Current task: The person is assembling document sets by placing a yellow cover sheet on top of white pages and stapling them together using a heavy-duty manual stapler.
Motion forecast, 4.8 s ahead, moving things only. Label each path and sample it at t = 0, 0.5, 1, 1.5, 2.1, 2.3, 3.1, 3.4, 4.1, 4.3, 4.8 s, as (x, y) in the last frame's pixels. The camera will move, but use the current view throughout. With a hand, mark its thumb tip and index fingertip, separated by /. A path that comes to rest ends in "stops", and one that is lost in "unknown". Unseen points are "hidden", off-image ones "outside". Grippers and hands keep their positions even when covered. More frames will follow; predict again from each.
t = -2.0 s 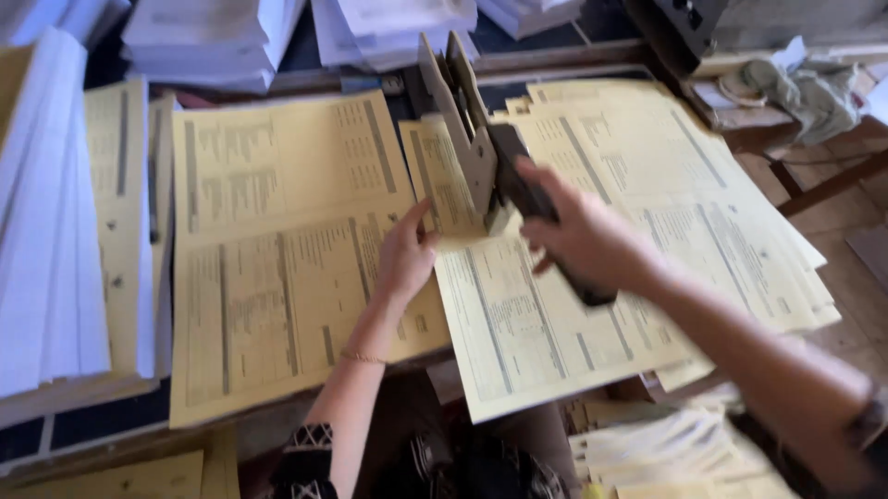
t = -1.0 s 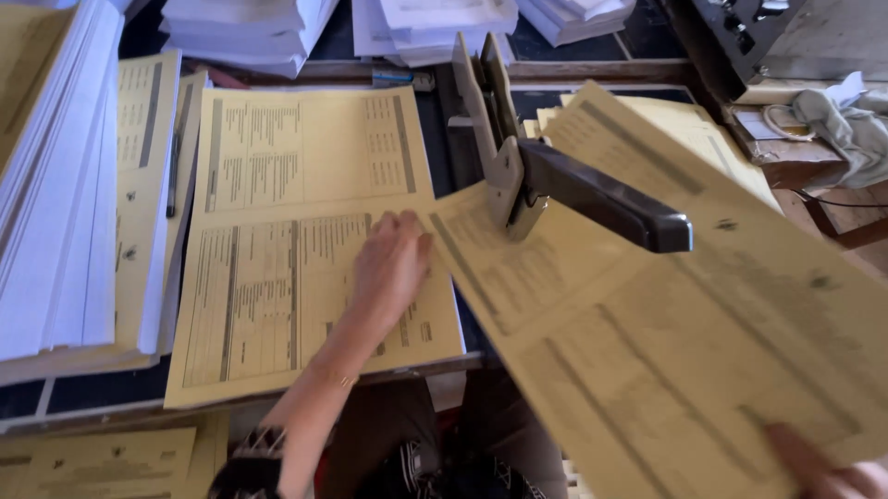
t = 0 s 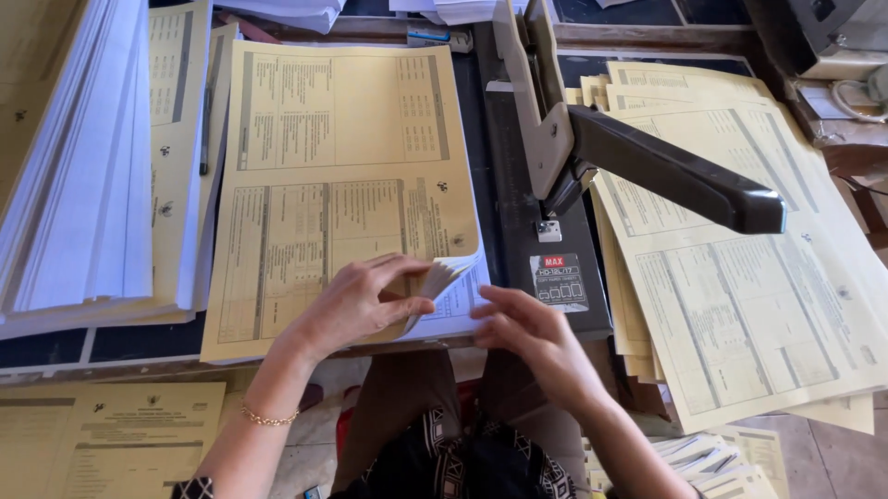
yellow-covered document set: (344, 187) (338, 188) (342, 185) (335, 184) (353, 222) (379, 241) (275, 114) (307, 120) (412, 269) (465, 257) (492, 237)
left hand: (432, 313)/(435, 271) (432, 315)/(431, 273) (430, 317)/(430, 273) (426, 311)/(427, 273) (448, 344)/(451, 338) (364, 342)/(343, 275) outside (147, 194)/(78, 131) (323, 313)/(263, 297) (380, 296)/(331, 277) (420, 266)/(366, 252)
right hand: (492, 319)/(477, 291) (466, 294)/(456, 281) (466, 299)/(458, 282) (463, 297)/(454, 286) (475, 204)/(477, 217) (481, 232)/(473, 214) (514, 103)/(519, 14) (480, 137)/(486, 95) (548, 349)/(550, 290) (589, 359)/(604, 303) (656, 231)/(661, 218)

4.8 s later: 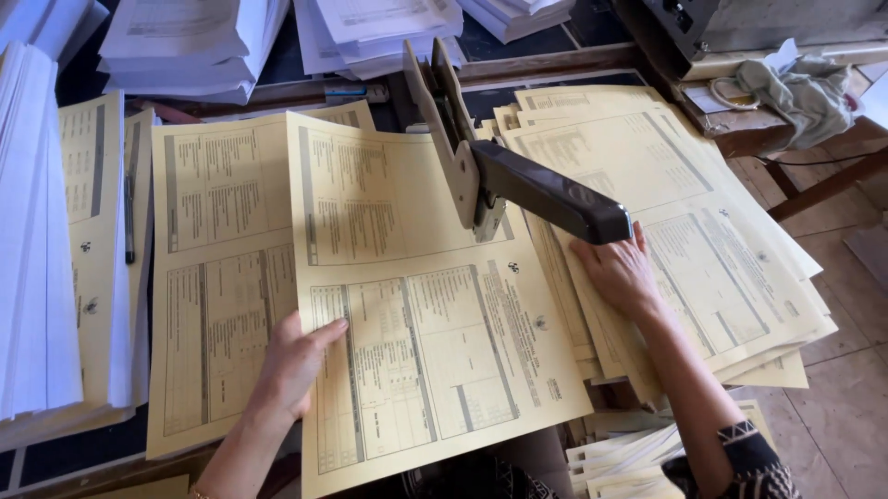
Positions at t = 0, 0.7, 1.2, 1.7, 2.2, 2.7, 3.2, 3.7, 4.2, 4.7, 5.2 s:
yellow-covered document set: (423, 277) (423, 282) (419, 288) (409, 290) (422, 297) (493, 269) (515, 258) (508, 261) (502, 263) (508, 262) (497, 283)
heavy-duty stapler's black lever: (552, 191) (552, 191) (552, 191) (511, 237) (547, 201) (554, 199) (554, 199) (544, 205) (524, 239) (497, 238) (544, 199)
left hand: (351, 321)/(302, 315) (333, 318)/(282, 262) (337, 339)/(347, 293) (338, 337)/(340, 286) (341, 341)/(296, 274) (383, 329)/(355, 271) (420, 301)/(392, 250) (421, 298)/(393, 249) (426, 295)/(404, 248) (426, 300)/(405, 255) (408, 318)/(385, 269)
right hand: (575, 243)/(580, 229) (536, 277)/(533, 247) (544, 131)/(543, 148) (505, 294)/(503, 206) (508, 183)/(506, 150) (618, 298)/(601, 272) (635, 287)/(624, 272) (495, 223)/(490, 181) (500, 289)/(496, 193) (492, 298)/(482, 226) (536, 454)/outside

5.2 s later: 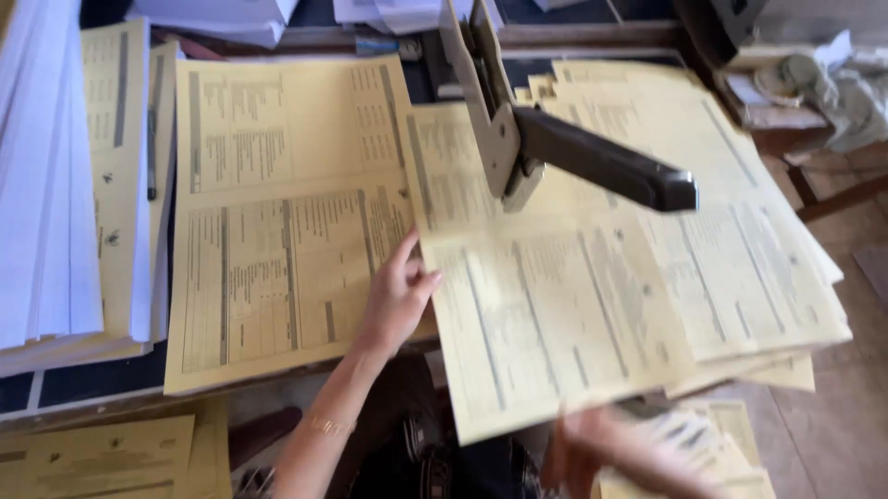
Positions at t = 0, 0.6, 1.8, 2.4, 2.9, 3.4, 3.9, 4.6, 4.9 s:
yellow-covered document set: (541, 243) (674, 269) (682, 217) stops
yellow-covered document set: (294, 208) (294, 208) (275, 190) (274, 191) (272, 194) (280, 199) stops
left hand: (439, 272)/(418, 222) (454, 214)/(425, 186) (401, 187)/(395, 186) (389, 176)/(384, 177) (379, 176)/(380, 178) (396, 200)/(401, 185) (383, 196)/(399, 177) (406, 195)/(396, 178) (389, 202)/(394, 173)
right hand: (569, 410)/(549, 476) (785, 386)/(776, 389) (407, 227)/(396, 225) (396, 224)/(383, 217) (412, 230)/(397, 225) (430, 219)/(421, 204) (426, 218)/(427, 179) (405, 224)/(408, 192) (435, 217)/(430, 183)

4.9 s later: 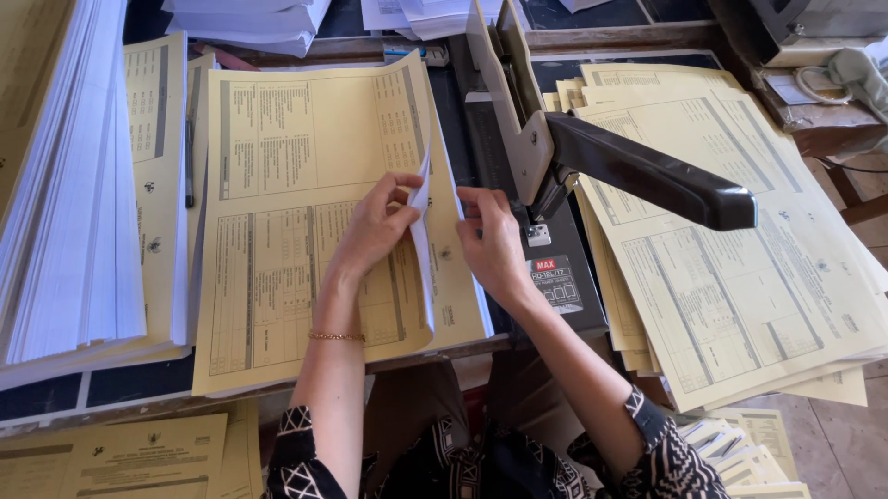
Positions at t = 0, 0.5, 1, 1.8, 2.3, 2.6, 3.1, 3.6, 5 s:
yellow-covered document set: (316, 211) (340, 207) (300, 117) (461, 280) (491, 261) (488, 255) (480, 257) (487, 249) (541, 248)
heavy-duty stapler's black lever: (652, 171) (652, 171) (652, 171) (652, 171) (652, 171) (652, 171) (642, 191) (575, 212) (634, 176)
left hand: (422, 212)/(426, 183) (389, 231)/(378, 194) (150, 189)/(140, 193) (371, 304)/(339, 294) (410, 275)/(411, 223) (410, 268)/(422, 226) (411, 274)/(417, 235) (403, 277)/(399, 221) (425, 260)/(405, 211)
right hand: (467, 226)/(462, 192) (440, 194)/(441, 189) (508, 123)/(513, 111) (574, 298)/(575, 244) (596, 262)/(604, 226) (596, 253)/(596, 226) (617, 182)/(609, 133) (567, 271)/(572, 205) (668, 267)/(657, 231)

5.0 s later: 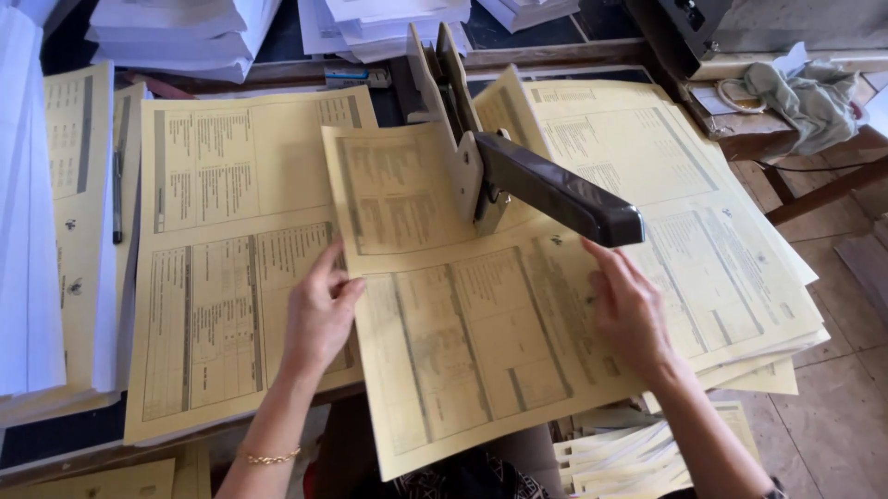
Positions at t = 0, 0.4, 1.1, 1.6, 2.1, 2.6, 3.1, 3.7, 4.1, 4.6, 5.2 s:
yellow-covered document set: (479, 263) (525, 252) (520, 255) (517, 254) (524, 252) (628, 303) (663, 248) (636, 208) stops
yellow-covered document set: (250, 243) (250, 243) (250, 243) (250, 243) (250, 243) (250, 243) (250, 243) (271, 243) (241, 255) (212, 262) (218, 256)
heavy-duty stapler's black lever: (558, 189) (558, 189) (557, 192) (503, 224) (559, 193) stops
left hand: (364, 283)/(342, 234) (422, 268)/(405, 221) (424, 267)/(403, 222) (418, 268)/(402, 228) (425, 264)/(408, 220) (524, 316)/(505, 269) (496, 300)/(503, 267) (402, 264)/(369, 240) (361, 391)/(377, 305) (337, 372)/(340, 329) (350, 365)/(347, 317)
right hand: (598, 275)/(586, 242) (644, 274)/(647, 280) (542, 163)/(527, 139) (497, 293)/(486, 246) (591, 175)/(552, 148) (660, 465)/(655, 495) (738, 350)/(701, 345) (678, 351)/(651, 355) (448, 361)/(432, 347) (426, 312)/(407, 315) (406, 319)/(394, 291)

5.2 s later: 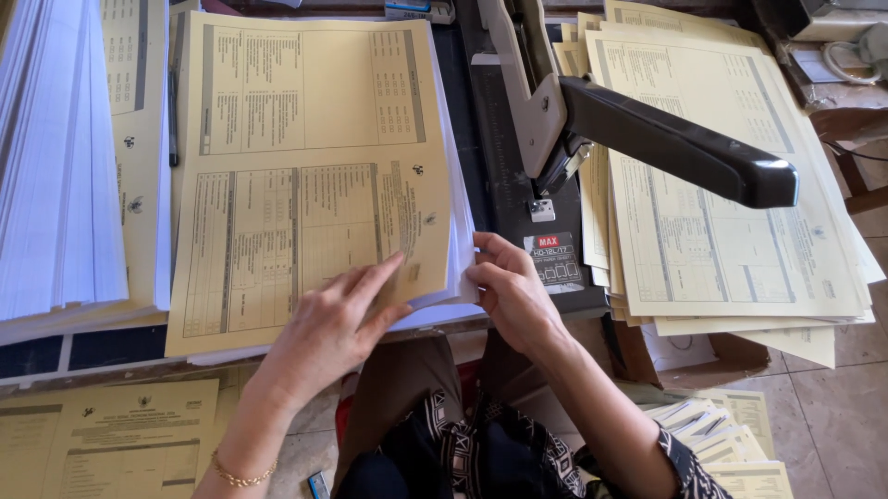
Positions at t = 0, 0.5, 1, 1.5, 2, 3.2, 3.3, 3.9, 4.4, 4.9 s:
left hand: (410, 309)/(407, 261) (372, 294)/(378, 252) (372, 284)/(375, 262) (392, 296)/(394, 264) (391, 303)/(393, 263) (392, 305)/(392, 261) (391, 306)/(392, 263) (382, 292)/(385, 261) (389, 301)/(390, 260) (378, 288)/(389, 258)
right hand: (465, 270)/(453, 240) (426, 253)/(417, 206) (449, 250)/(436, 214) (441, 259)/(441, 221) (437, 264)/(436, 216) (431, 261)/(429, 213) (431, 260)/(429, 213) (438, 256)/(420, 251) (426, 254)/(420, 249) (424, 253)/(420, 249)

